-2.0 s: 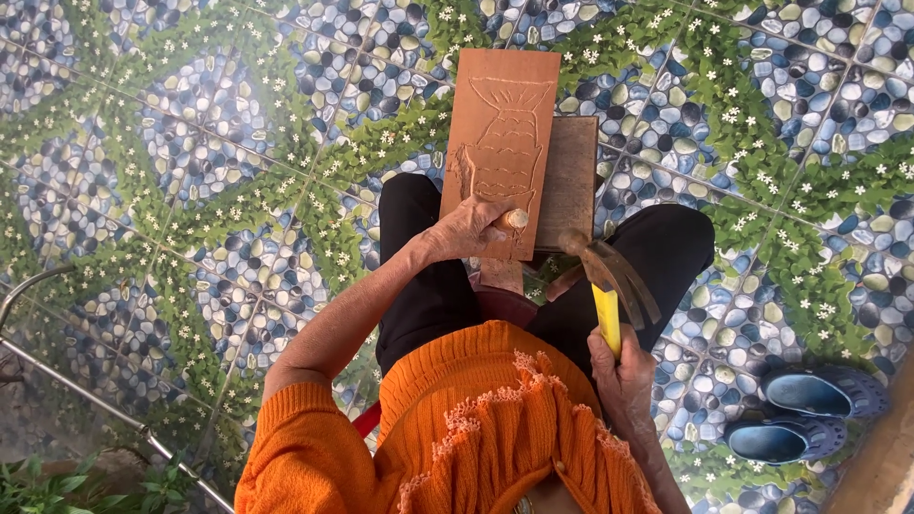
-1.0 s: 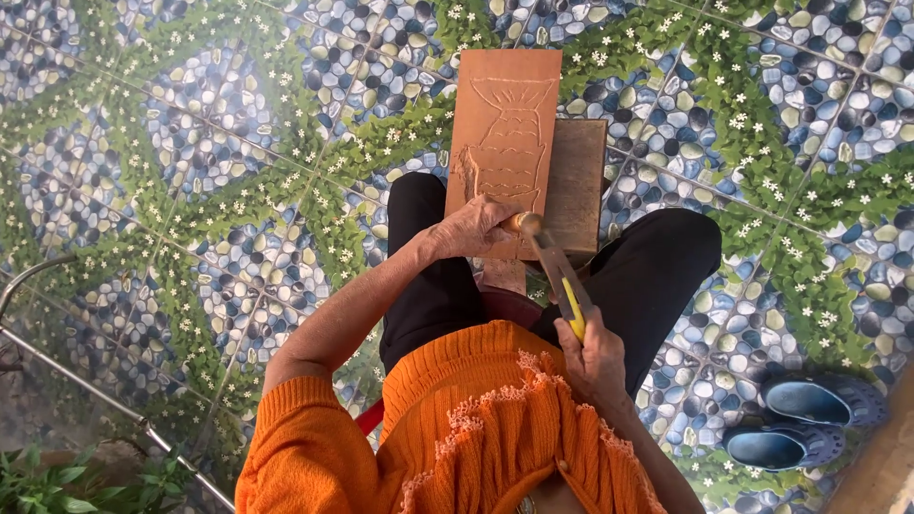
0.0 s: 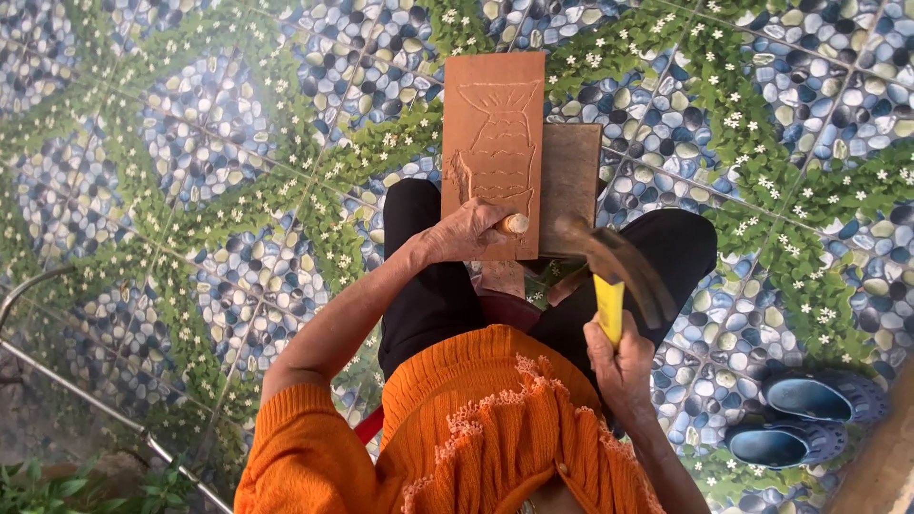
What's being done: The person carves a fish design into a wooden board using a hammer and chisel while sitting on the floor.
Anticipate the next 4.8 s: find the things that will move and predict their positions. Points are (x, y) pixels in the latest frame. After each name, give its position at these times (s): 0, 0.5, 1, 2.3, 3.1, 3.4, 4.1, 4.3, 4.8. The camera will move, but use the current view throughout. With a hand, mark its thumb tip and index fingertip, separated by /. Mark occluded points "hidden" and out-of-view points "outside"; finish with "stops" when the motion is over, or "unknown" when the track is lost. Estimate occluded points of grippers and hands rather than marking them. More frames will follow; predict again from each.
yellow-handled claw hammer: (610, 286) (613, 287) (600, 302) (581, 291) (586, 366) (604, 382) (597, 361) (574, 332) (581, 332)
wooden-handled chisel: (504, 224) (509, 227) (509, 232) (507, 227) (518, 285) (518, 277) stops
left hand: (506, 241)/(518, 220) (508, 244)/(524, 221) (507, 246)/(515, 236) (502, 241)/(511, 230) (516, 283)/(521, 268) (515, 278)/(522, 259) stops
right hand: (590, 323)/(591, 335) (593, 329)/(590, 339) (583, 337)/(587, 330) (571, 333)/(573, 335) (578, 381)/(588, 381) (581, 393)/(587, 384) (583, 383)/(592, 357) (573, 366)/(578, 363) (579, 366)/(587, 357)

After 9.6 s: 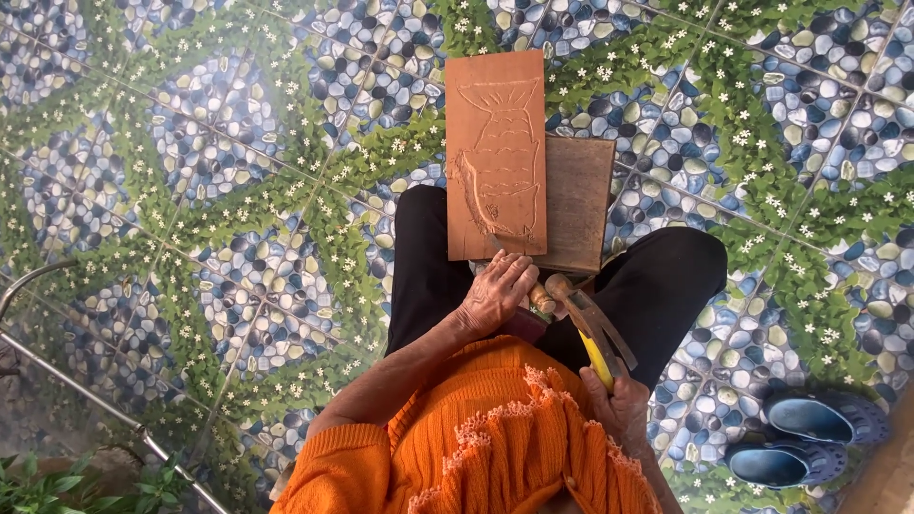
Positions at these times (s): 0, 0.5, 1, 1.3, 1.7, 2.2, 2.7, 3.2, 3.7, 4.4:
yellow-handled claw hammer: (593, 334) (600, 334) (630, 288) (608, 274) (610, 274) (645, 280) (681, 288) (712, 299) (704, 299) (623, 293)
wooden-handled chisel: (527, 281) (532, 274) (530, 217) (528, 225) (532, 227) (534, 233) (535, 235) (539, 243) stops
left hand: (527, 288)/(534, 267) (530, 276)/(536, 258) (529, 241)/(525, 225) (532, 248)/(542, 222) (534, 249)/(545, 225) (533, 256)/(547, 231) (530, 256)/(537, 238) stops
right hand: (587, 374)/(596, 375) (593, 369)/(602, 362) (611, 331)/(615, 334) (596, 314)/(598, 331) (593, 316)/(593, 333) (624, 321)/(617, 329) (645, 332)/(642, 325) (664, 339)/(658, 335) (655, 339)/(651, 339) (608, 342)/(602, 341)

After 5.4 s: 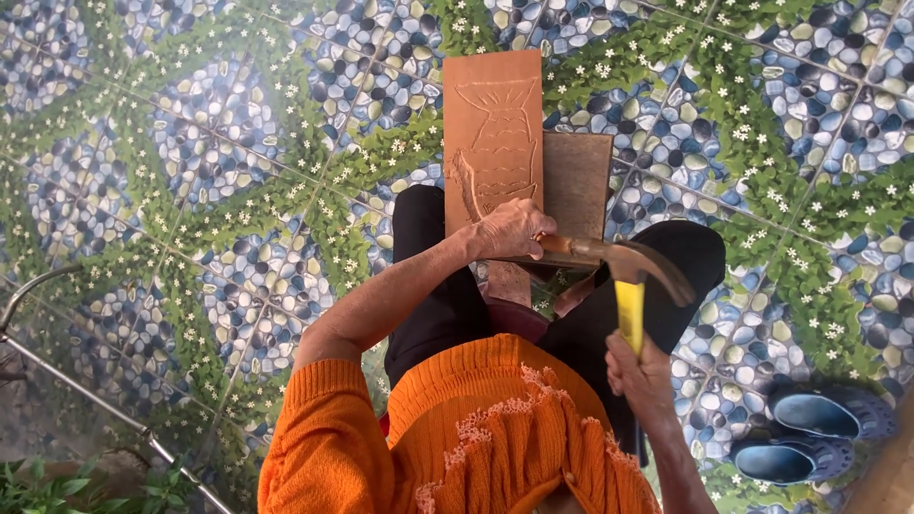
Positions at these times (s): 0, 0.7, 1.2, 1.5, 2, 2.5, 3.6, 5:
yellow-handled claw hammer: (630, 288) (707, 292) (711, 290) (634, 294) (678, 292) stops
wooden-handled chisel: (548, 243) (549, 248) (550, 252) (549, 254) (557, 294) (435, 133) (528, 160) (550, 272)
wooden board with carved fish: (493, 154) (493, 154) (493, 154) (493, 154) (493, 154) (488, 155) (513, 169) (513, 169)
left hand: (532, 254)/(541, 241) (533, 257)/(545, 242) (535, 260)/(549, 243) (537, 260)/(554, 242) (553, 297)/(573, 292) (438, 140)/(425, 140) (537, 183)/(532, 172) (559, 282)/(558, 265)
right hand: (613, 340)/(607, 341) (668, 344)/(661, 345) (670, 341)/(663, 341) (623, 344)/(615, 354) (649, 341)/(643, 343) (651, 342)/(647, 345) (652, 340)/(642, 342) (648, 335)/(644, 338)

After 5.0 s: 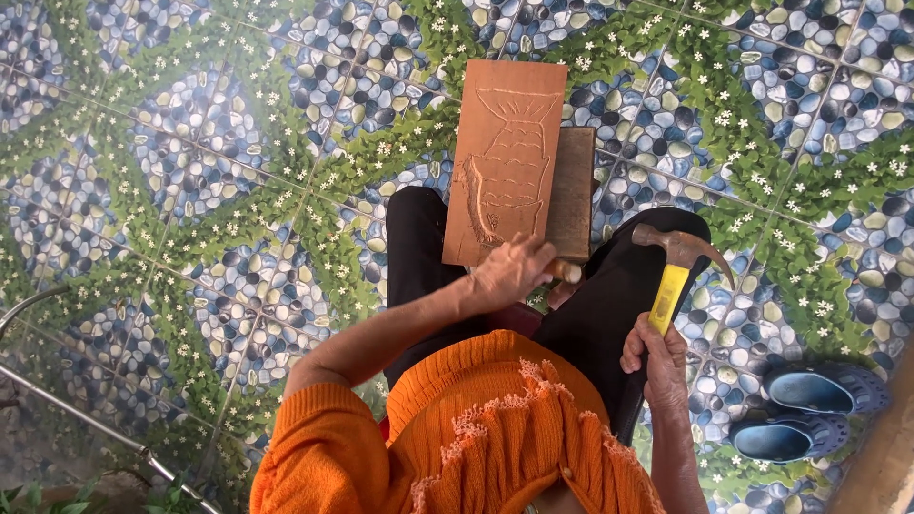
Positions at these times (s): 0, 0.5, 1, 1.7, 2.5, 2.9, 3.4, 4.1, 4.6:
yellow-handled claw hammer: (674, 276) (642, 313) (606, 333) (678, 340) (680, 327) (665, 326) (677, 323) (622, 318) (622, 318)
left hand: (554, 274)/(552, 257) (549, 290)/(554, 273) (544, 283)/(550, 265) (560, 287)/(551, 264) (553, 284)/(549, 265) (553, 282)/(547, 262) (544, 279)/(549, 258) (536, 287)/(549, 269) (546, 286)/(549, 273)
right hand: (644, 322)/(640, 324) (624, 360)/(614, 360) (595, 382)/(591, 383) (639, 377)/(633, 379) (642, 367)/(635, 386) (636, 368)/(627, 381) (639, 363)/(632, 373) (608, 364)/(598, 373) (607, 365)/(599, 373)

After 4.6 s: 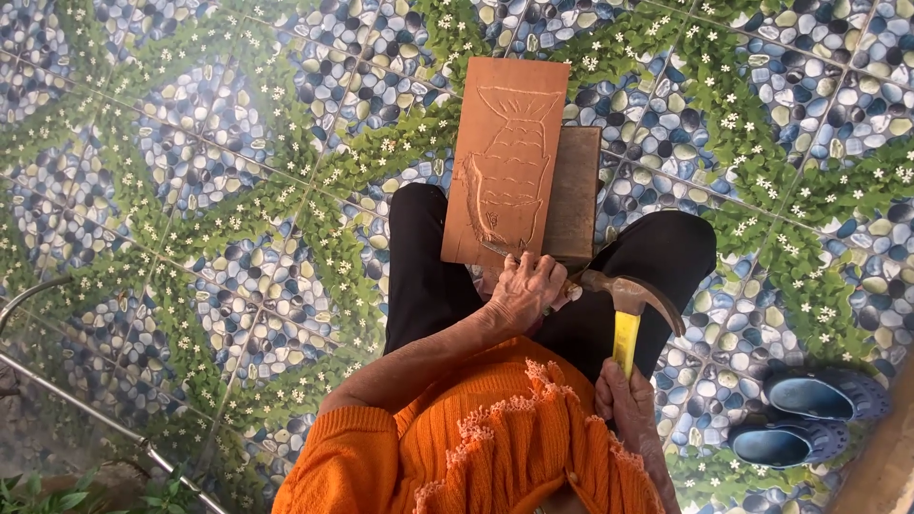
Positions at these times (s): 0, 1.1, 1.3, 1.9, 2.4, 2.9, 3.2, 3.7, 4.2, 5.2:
yellow-handled claw hammer: (627, 320) (620, 333) (626, 334) (607, 336) (635, 347) (615, 337) (639, 332) (630, 333) (630, 336) (617, 326)
left hand: (550, 286)/(554, 272) (561, 291)/(553, 276) (562, 289)/(553, 278) (561, 297)/(550, 279) (558, 269)/(546, 274) (556, 270)/(545, 274) (565, 275)/(549, 279) (576, 289)/(570, 261) (576, 290)/(571, 268) (577, 288)/(561, 264)
right hand: (611, 367)/(602, 375) (604, 379)/(597, 387) (606, 379)/(599, 380) (595, 384)/(593, 392) (611, 384)/(604, 393) (599, 374)/(595, 379) (617, 373)/(610, 375) (610, 376)/(602, 380) (609, 380)/(602, 382) (601, 367)/(599, 370)

